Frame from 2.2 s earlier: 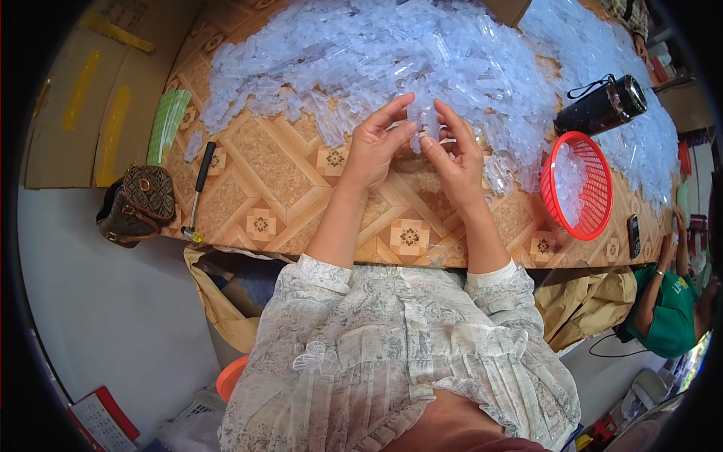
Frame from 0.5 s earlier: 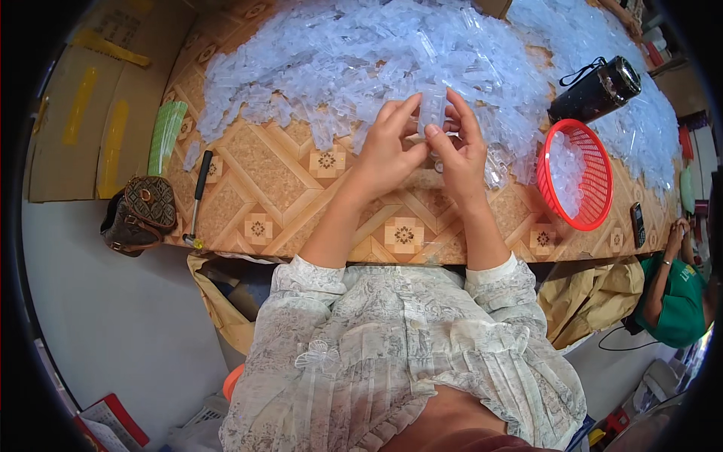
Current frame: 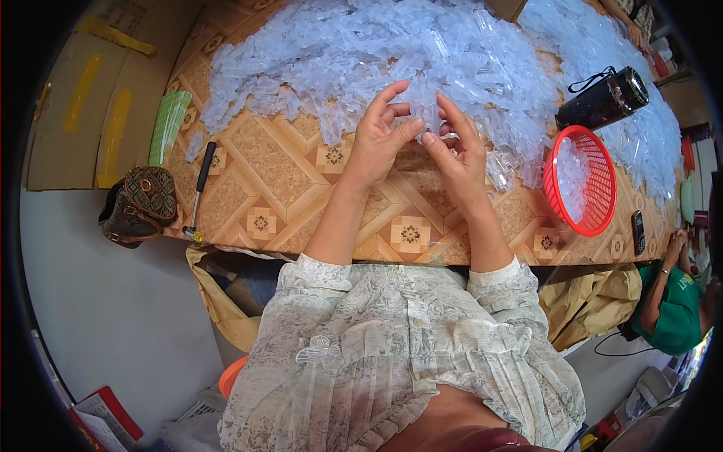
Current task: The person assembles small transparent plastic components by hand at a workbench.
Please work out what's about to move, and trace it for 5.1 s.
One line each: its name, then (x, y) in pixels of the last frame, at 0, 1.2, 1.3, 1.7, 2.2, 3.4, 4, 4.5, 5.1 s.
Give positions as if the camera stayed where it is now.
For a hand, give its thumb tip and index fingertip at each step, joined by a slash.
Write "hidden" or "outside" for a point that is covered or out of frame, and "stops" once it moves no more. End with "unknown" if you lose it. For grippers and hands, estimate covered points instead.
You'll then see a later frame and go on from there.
bundle of clear plastic pieces: (424, 110) (421, 117) (421, 115) (421, 118) stops
left hand: (420, 123)/(409, 90) (415, 132)/(408, 96) (416, 132)/(410, 95) (415, 132)/(408, 96) (418, 138)/(406, 98) (416, 136)/(405, 96) (419, 135)/(409, 100) (416, 129)/(404, 107) (410, 126)/(412, 101)
right hand: (425, 138)/(439, 98) (423, 144)/(432, 104) stops

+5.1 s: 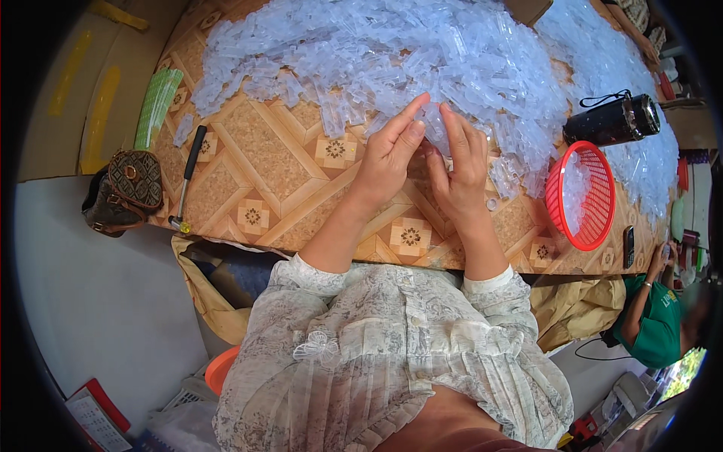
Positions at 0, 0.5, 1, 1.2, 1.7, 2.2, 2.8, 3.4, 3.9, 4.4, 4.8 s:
bundle of clear plastic pieces: (433, 122) (431, 124) (431, 127) (430, 130) (426, 128) (424, 130) (406, 131) (397, 148) (392, 148) (417, 155) (416, 157)
small clear plastic ring cap: hidden hidden hidden hidden hidden hidden (461, 173) (447, 161) (409, 169) hidden hidden
left hand: (423, 125)/(425, 98) (426, 126)/(422, 92) (423, 128)/(428, 101) (422, 132)/(427, 104) (422, 129)/(420, 102) (424, 138)/(426, 106) (392, 112)/(400, 101) (392, 159)/(399, 136) (391, 161)/(387, 127) (406, 167)/(412, 136) (398, 166)/(412, 138)
right hand: (435, 149)/(443, 108) (438, 144)/(443, 111) (430, 152)/(443, 112) (428, 152)/(442, 115) (419, 155)/(433, 105) (422, 154)/(434, 123) (474, 155)/(478, 136) (452, 170)/(460, 162) (425, 175)/(427, 164) (431, 166)/(424, 133) (425, 172)/(423, 143)

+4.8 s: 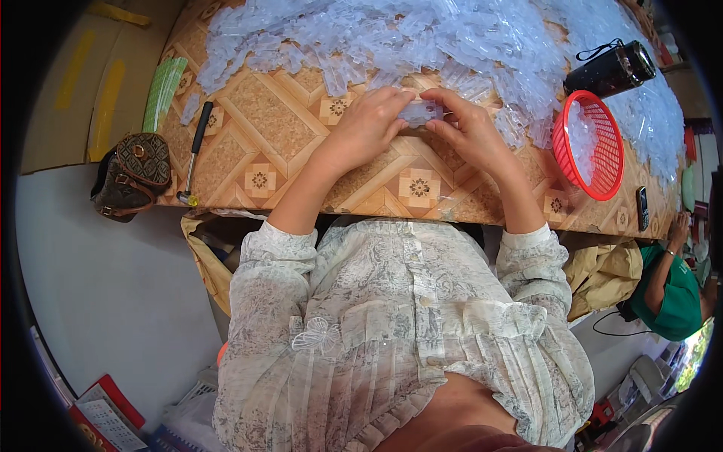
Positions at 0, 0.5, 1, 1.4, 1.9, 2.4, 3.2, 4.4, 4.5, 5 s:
bundle of clear plastic pieces: (419, 112) (421, 117) (425, 120) (298, 118) (280, 123) stops
bundle of clear plastic pieces: hidden hidden hidden hidden (422, 100) (440, 114) (455, 87) (423, 73) (423, 74) (426, 82)
left hand: (401, 120)/(413, 92) (397, 126)/(414, 98) (403, 131)/(416, 100) (301, 139)/(285, 113) (347, 90)/(330, 76) (373, 90)/(337, 58) (407, 82)/(405, 75) (419, 92)/(407, 73) (422, 93)/(409, 70) (425, 102)/(420, 68)
right hand: (429, 125)/(424, 97) (438, 131)/(424, 103) (444, 134)/(430, 103) (410, 77)/(416, 47) (442, 109)/(440, 96) (455, 126)/(454, 108) (471, 104)/(471, 87) (434, 100)/(435, 73) (435, 98)/(436, 74) (434, 100)/(441, 79)

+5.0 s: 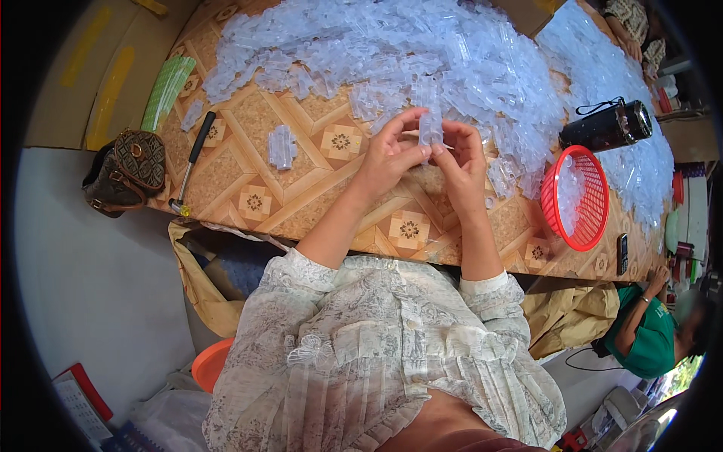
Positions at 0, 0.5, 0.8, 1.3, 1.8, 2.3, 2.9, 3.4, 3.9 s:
bundle of clear plastic pieces: (429, 127) (475, 130) (477, 126) (472, 126) (447, 124) (434, 120) (434, 121) stops
left hand: (425, 147)/(425, 112) (398, 88)/(383, 51) (423, 113)/(404, 91) (428, 109)/(419, 94) (435, 126)/(436, 106) (422, 123)/(422, 94) (427, 127)/(427, 101) (429, 135)/(427, 101) (429, 137)/(422, 108)
right hand: (434, 146)/(443, 125) (483, 133)/(487, 114) (491, 130)/(487, 112) (484, 130)/(482, 110) (458, 128)/(463, 105) (428, 143)/(445, 110) (431, 143)/(448, 110) (433, 148)/(450, 114) (429, 151)/(444, 115)

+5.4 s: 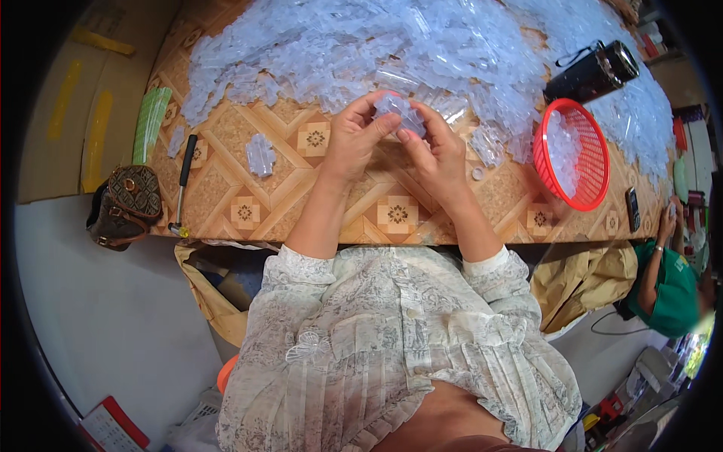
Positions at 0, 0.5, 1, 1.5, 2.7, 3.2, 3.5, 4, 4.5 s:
bundle of clear plastic pieces: (399, 114) (386, 104) (376, 101) (374, 98) (396, 126) stops
left hand: (395, 119)/(394, 95) (369, 97)/(377, 87) (356, 93)/(372, 92) (354, 88)/(378, 94) (383, 136)/(391, 110) (381, 137)/(391, 111) (384, 134)/(397, 107) (384, 137)/(394, 114) (387, 138)/(395, 119)
right hand: (400, 134)/(409, 106) (456, 132)/(469, 123) (436, 131)/(446, 126) (416, 125)/(418, 120) (401, 136)/(398, 105) (404, 138)/(400, 110) (407, 136)/(405, 108) (406, 140)/(401, 107) (404, 143)/(404, 119)

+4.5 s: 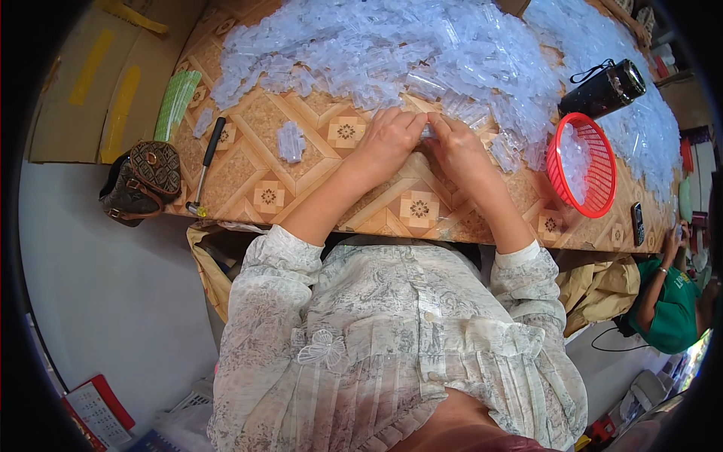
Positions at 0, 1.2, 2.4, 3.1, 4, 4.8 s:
bundle of clear plastic pieces: (427, 131) (311, 138) stops
left hand: (415, 138)/(424, 121) (368, 129)/(372, 112) (418, 117)/(417, 91) (411, 115)/(406, 86) (418, 124)/(412, 90) (417, 121)/(414, 88)
right hand: (430, 144)/(431, 121) (419, 133)/(431, 122) (430, 112)/(430, 102) (425, 128)/(431, 95) (429, 131)/(432, 97) (429, 133)/(433, 98)

